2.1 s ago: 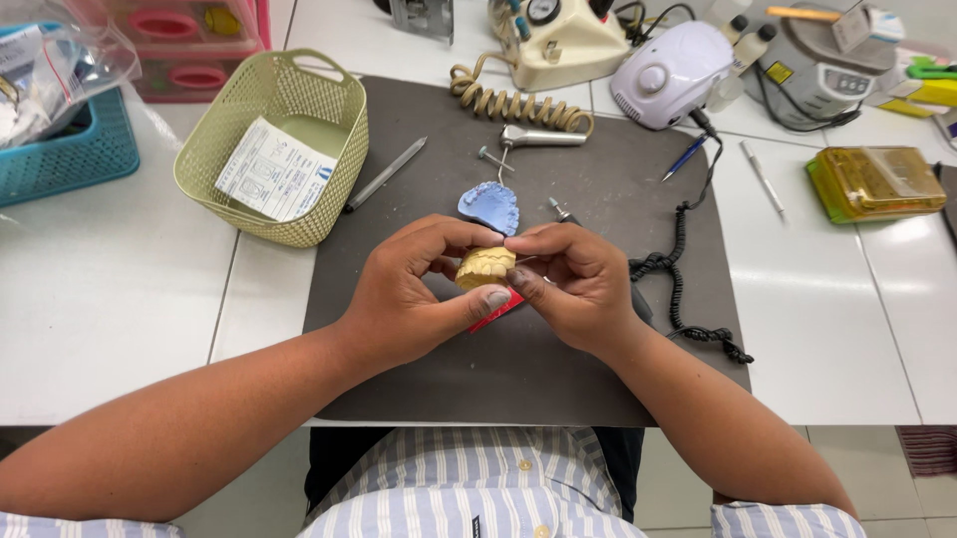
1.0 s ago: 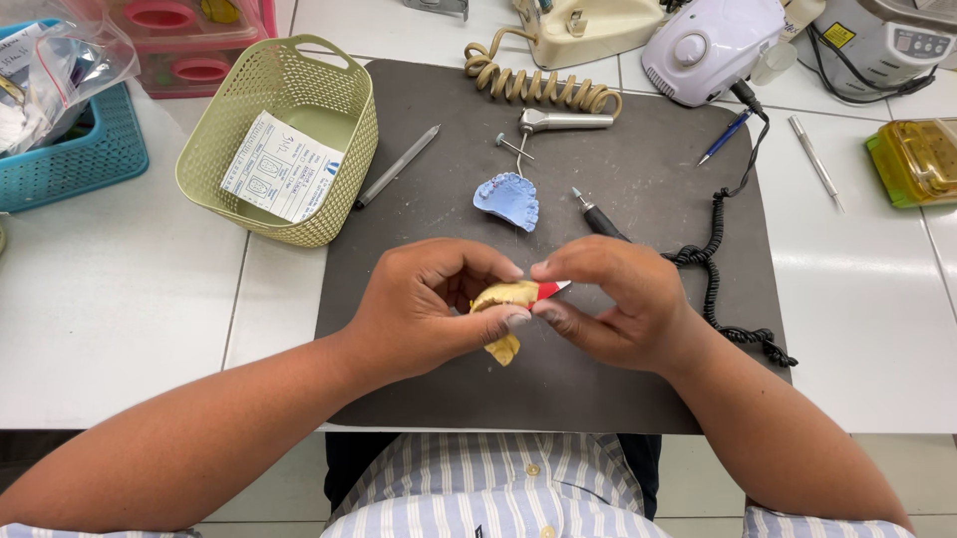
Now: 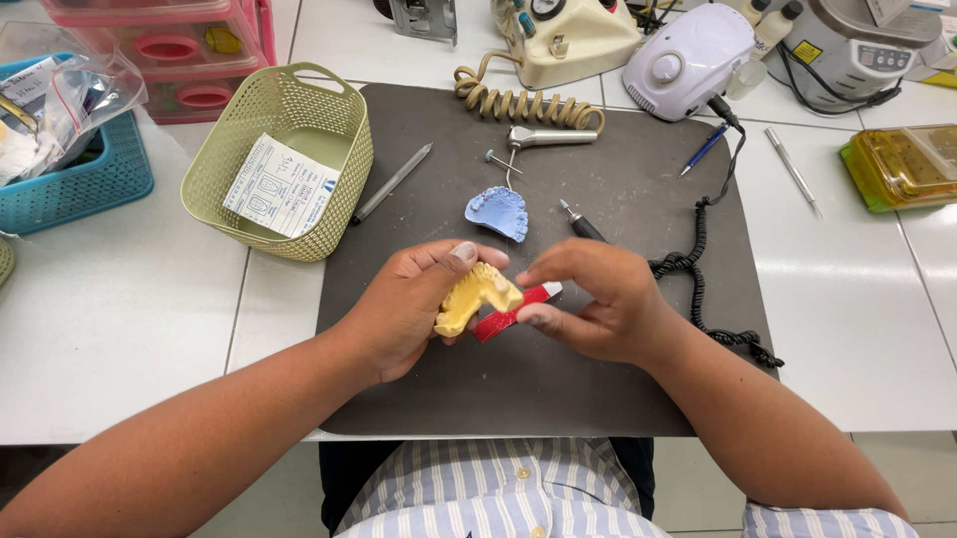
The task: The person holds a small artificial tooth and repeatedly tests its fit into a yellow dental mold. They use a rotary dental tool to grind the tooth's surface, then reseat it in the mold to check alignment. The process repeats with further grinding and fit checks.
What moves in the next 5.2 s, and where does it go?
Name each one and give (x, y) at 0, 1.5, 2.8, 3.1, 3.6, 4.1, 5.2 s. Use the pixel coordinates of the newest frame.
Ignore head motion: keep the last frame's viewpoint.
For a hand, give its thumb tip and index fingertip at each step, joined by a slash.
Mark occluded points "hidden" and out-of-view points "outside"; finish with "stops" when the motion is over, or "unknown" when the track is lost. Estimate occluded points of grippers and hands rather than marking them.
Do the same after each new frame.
yellow dental mold: (476, 294) (500, 305) (485, 306) (483, 310) (491, 308) (494, 314) (498, 328)
left hand: (469, 248)/(503, 269) (470, 278)/(517, 267) (498, 330)/(517, 287) (499, 335)/(517, 294) (503, 330)/(506, 291) (504, 339)/(478, 326) (506, 342)/(487, 310)
right hand: (523, 320)/(529, 280) (536, 314)/(551, 280) (505, 341)/(527, 325) (507, 340)/(523, 323) (513, 334)/(525, 330) (513, 318)/(527, 297) (516, 321)/(530, 292)

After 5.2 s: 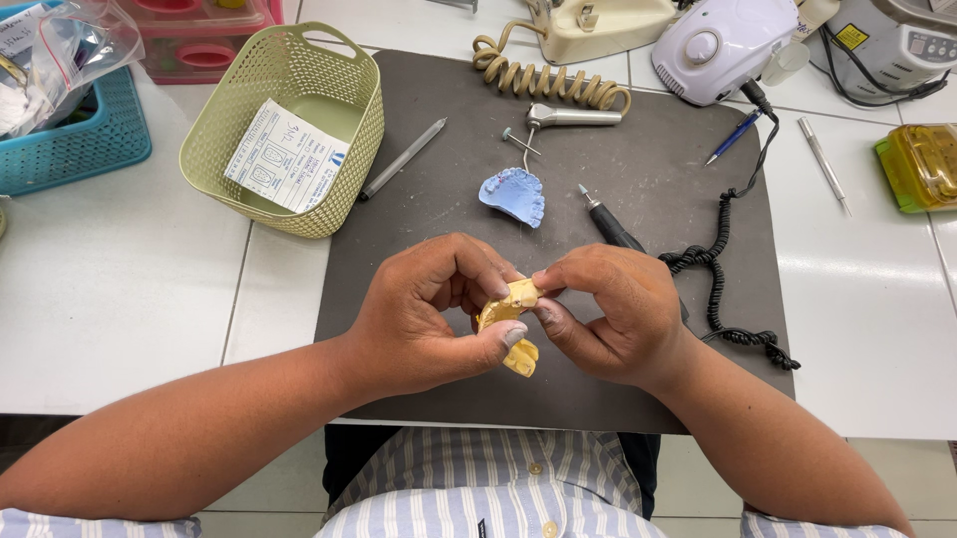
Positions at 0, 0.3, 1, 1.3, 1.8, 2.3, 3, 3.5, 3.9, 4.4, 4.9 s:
yellow dental mold: (508, 315) (507, 305) (496, 330) (513, 326) (524, 313) (530, 329) (530, 323) (553, 306) (529, 265) (523, 253) (533, 252)
left hand: (517, 331)/(498, 297) (515, 330)/(492, 309) (514, 328)/(523, 305) (512, 323)/(511, 302) (520, 323)/(519, 297) (527, 345)/(534, 317) (512, 335)/(514, 295) (526, 335)/(535, 242) (507, 288)/(502, 238) (499, 268)/(496, 231) (496, 260)/(504, 233)
right hand: (528, 309)/(544, 280) (529, 309)/(545, 289) (527, 337)/(550, 303) (526, 343)/(552, 299) (525, 343)/(550, 311) (528, 359)/(551, 325) (546, 350)/(566, 309) (559, 269)/(546, 264) (584, 253)/(557, 230) (587, 227)/(552, 216) (598, 220)/(562, 214)

